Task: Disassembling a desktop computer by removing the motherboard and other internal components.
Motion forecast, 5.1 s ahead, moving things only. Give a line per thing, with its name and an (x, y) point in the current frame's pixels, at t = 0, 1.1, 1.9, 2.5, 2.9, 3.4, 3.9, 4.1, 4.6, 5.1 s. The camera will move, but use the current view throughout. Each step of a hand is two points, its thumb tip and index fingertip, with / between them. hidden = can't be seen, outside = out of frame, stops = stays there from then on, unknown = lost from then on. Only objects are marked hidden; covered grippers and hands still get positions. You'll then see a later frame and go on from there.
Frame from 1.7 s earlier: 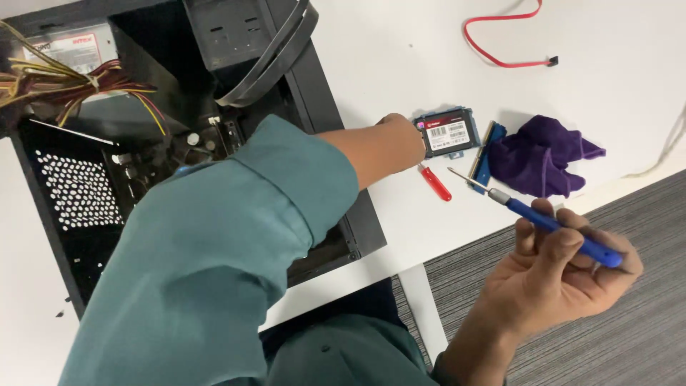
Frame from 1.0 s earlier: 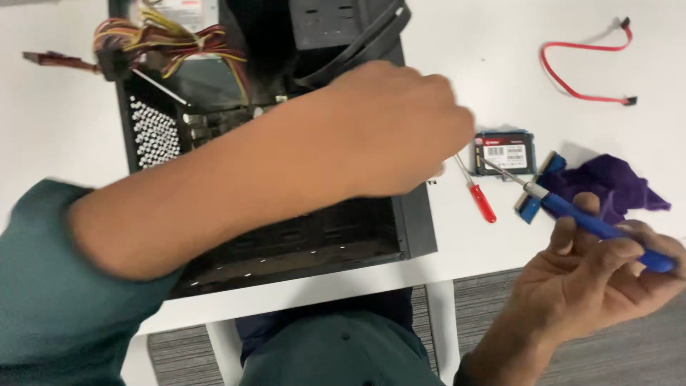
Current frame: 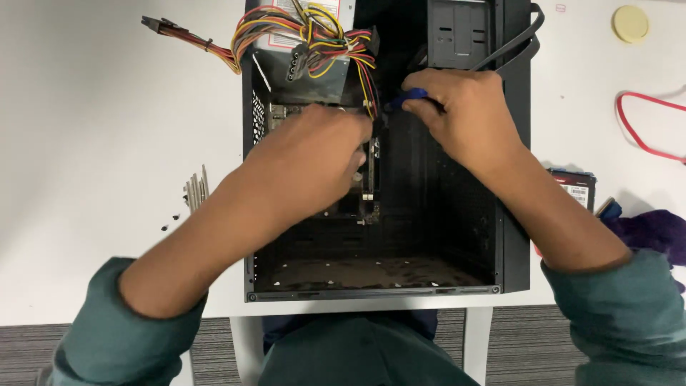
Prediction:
bundle of multicolored power cables: (305, 38) (314, 25) (314, 28) stops
left hand: (354, 161)/(350, 153) (411, 77)/(414, 60) (399, 72)/(412, 53) (394, 85)/(391, 70) (395, 83)/(401, 60) (396, 86)/(400, 61) (395, 82)/(404, 53) (399, 82)/(400, 55) (399, 83)/(404, 52) (403, 83)/(400, 59)
right hand: (405, 105)/(409, 87) (401, 94)/(433, 63) (405, 88)/(424, 37) (401, 90)/(415, 39) (401, 102)/(414, 20) (406, 95)/(412, 24) (407, 93)/outside (401, 93)/(425, 10) (405, 95)/(431, 14) (406, 94)/(430, 13)

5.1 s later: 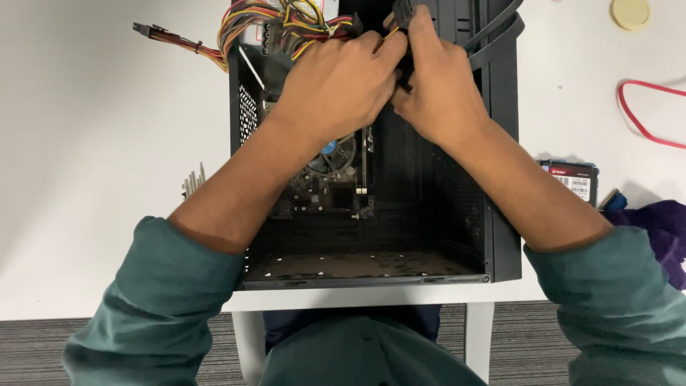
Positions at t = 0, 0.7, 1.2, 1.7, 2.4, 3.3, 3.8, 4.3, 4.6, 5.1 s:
blue-handled screwdriver: hidden (419, 71) (511, 118) outside (520, 345) (510, 217) (546, 196) (511, 189) (501, 200) (530, 195)
green RAM stick with white label: (370, 155) (370, 155) (370, 155) (370, 155) (370, 155) (363, 150) (364, 145) (368, 119) (393, 162) (428, 161)
left hand: (389, 73)/(385, 50) (363, 104)/(365, 81) (392, 154)/(406, 123) (446, 198)/(428, 196) (496, 325)/(462, 343) (362, 159)/(362, 148) (361, 158)/(360, 159) (355, 144)/(347, 154) (368, 175)/(357, 173) (395, 170)/(389, 160)
right hand: (395, 85)/(414, 1) (428, 74)/(462, 20) (538, 115)/(628, 78) (553, 310)/(597, 289) (469, 329)/(491, 312) (507, 215)/(499, 213) (501, 171)/(522, 168) (470, 171)/(492, 166) (465, 179)/(481, 152) (482, 166)/(504, 145)

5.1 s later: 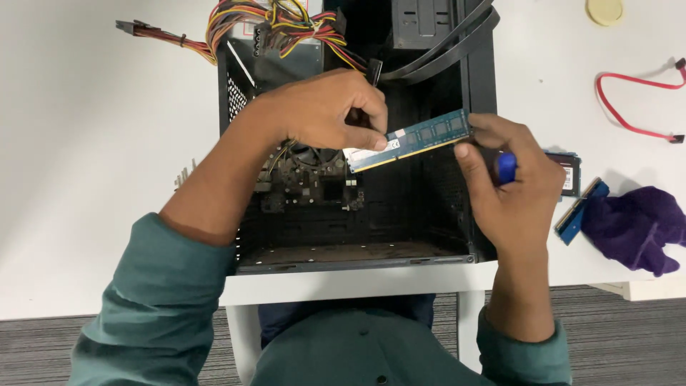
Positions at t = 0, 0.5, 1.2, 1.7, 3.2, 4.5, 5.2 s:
blue-handled screwdriver: (505, 168) (510, 169) (535, 184) (556, 188) (454, 156) (414, 174) (414, 172)
green RAM stick with white label: (407, 140) (412, 132) (444, 122) (541, 111) hidden hidden hidden
left hand: (377, 153)/(372, 144) (390, 132)/(380, 130) (393, 101)/(386, 98) (350, 102)/(352, 94) (326, 114)/(327, 103) (364, 87)/(369, 85) (366, 93)/(375, 84)
right hand: (459, 143)/(478, 121) (462, 145)/(489, 108) (503, 141)/(518, 145) (568, 135)/(573, 138) (533, 103)/(478, 133) (391, 162)/(415, 176) (385, 167)/(413, 176)

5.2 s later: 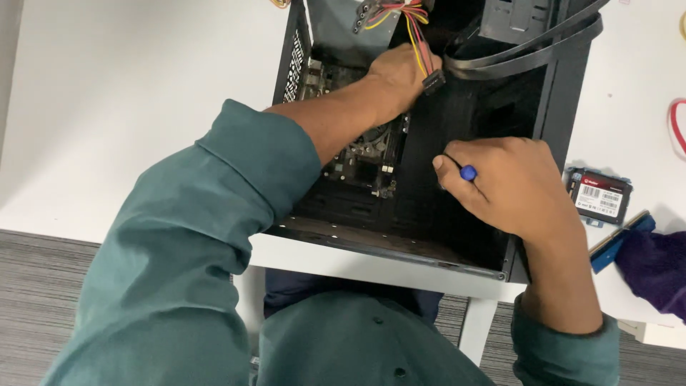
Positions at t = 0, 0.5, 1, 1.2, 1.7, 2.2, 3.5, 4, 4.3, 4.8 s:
blue-handled screwdriver: (464, 174) (455, 168) (406, 85) (369, 71) (359, 71) (362, 69) (344, 67) (342, 68) hidden hidden
left hand: (415, 84)/(426, 76) (421, 80)/(433, 59) (261, 156)/(259, 134) (232, 170)/(239, 141) (301, 190)/(274, 135) (291, 190)/(275, 136) (286, 189)/(271, 137) (285, 193)/(273, 138) stops
right hand: (436, 163)/(461, 178) (430, 158)/(458, 166) (406, 92)/(412, 74) (370, 82)/(379, 67) (367, 80)/(367, 64) (370, 75)/(373, 55) (343, 62)/(361, 55) (345, 62)/(362, 60) (349, 64)/(347, 60) (342, 67)/(346, 61)

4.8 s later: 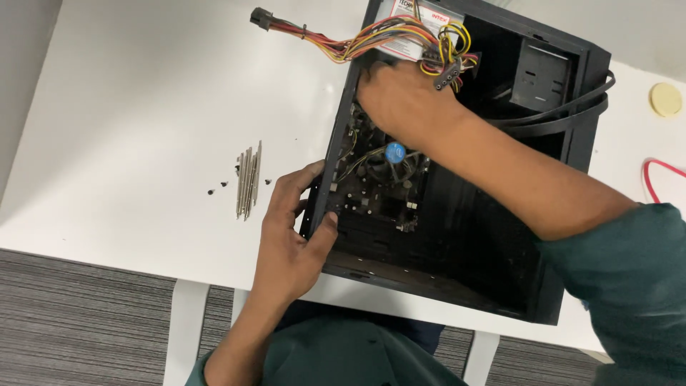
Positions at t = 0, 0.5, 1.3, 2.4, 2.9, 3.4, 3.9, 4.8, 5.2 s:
left hand: (329, 217)/(324, 163) (362, 103)/(364, 84) (374, 84)/(370, 81) (381, 89)/(373, 83) (389, 88)/(373, 84) (391, 87)/(379, 81) (379, 87)/(381, 73) (387, 87)/(382, 78) (388, 87)/(386, 74)
right hand: (380, 98)/(383, 93) (380, 102)/(370, 86) (384, 103)/(381, 83) (380, 106)/(382, 92) (384, 105)/(386, 90) (383, 102)/(383, 91) (384, 102)/(382, 88) (382, 103)/(384, 98) (388, 105)/(392, 77)

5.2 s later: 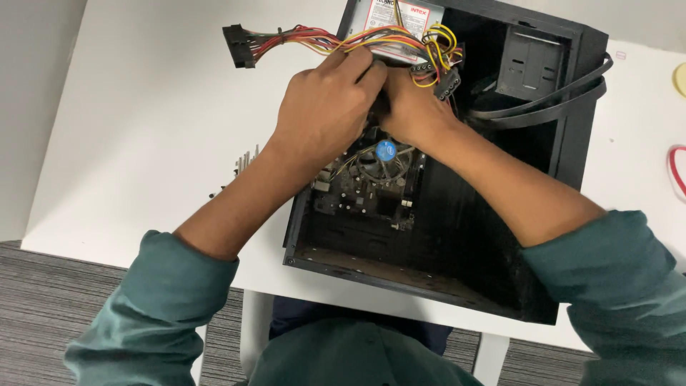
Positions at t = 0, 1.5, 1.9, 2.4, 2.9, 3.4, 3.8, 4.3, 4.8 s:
blue-handled screwdriver: hidden hidden (383, 89) (383, 88) (380, 91) (374, 96) (322, 193) (348, 224) (373, 130)
left hand: (369, 93)/(366, 80) (375, 100)/(371, 86) (380, 100)/(372, 82) (376, 98)/(370, 83) (377, 85)/(358, 78) (382, 88)/(356, 92) (323, 191)/(294, 197) (349, 224)/(326, 224) (372, 138)/(370, 112)
right hand: (378, 108)/(380, 79) (375, 109)/(383, 95) (375, 108)/(381, 93) (374, 105)/(381, 87) (377, 110)/(378, 93) (359, 115)/(357, 98) (365, 102)/(368, 102) (370, 113)/(368, 111) (391, 161)/(385, 136)

